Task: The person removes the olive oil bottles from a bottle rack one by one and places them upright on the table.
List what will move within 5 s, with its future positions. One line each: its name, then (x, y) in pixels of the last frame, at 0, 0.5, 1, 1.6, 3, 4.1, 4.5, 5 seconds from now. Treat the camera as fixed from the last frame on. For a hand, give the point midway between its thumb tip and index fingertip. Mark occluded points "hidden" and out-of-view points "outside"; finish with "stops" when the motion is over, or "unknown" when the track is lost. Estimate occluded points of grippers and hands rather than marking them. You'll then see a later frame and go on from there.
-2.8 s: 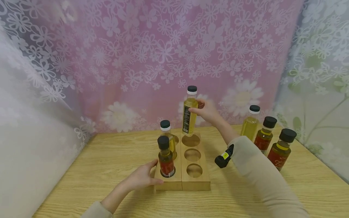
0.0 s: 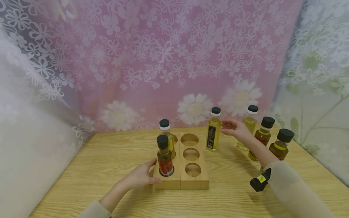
clear yellow oil bottle with white neck: (168, 139) (168, 139) (168, 139) (168, 139) (169, 138) (189, 127) (204, 125) (215, 130)
right hand: (224, 125) (219, 128) (201, 128) (182, 134) (170, 137) (192, 121) (208, 118) (219, 122)

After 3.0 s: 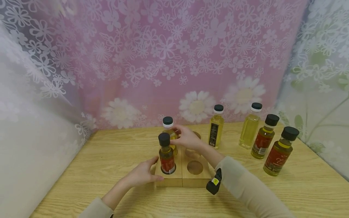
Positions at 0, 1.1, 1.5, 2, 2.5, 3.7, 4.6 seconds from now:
clear yellow oil bottle with white neck: (171, 136) (191, 125) (206, 123) (217, 128) (223, 139) stops
right hand: (172, 135) (194, 119) (211, 115) (221, 120) (226, 131) (229, 133) (224, 143)

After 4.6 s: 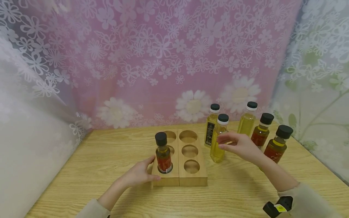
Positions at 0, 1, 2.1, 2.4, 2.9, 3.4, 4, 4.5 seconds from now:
dark oil bottle with red label: (163, 155) (163, 155) (168, 148) (183, 136) (209, 134) (227, 143) (231, 155) (230, 154)
right hand: (221, 141) (177, 146) (171, 144) (186, 133) (212, 131) (230, 140) (235, 151) (235, 150)

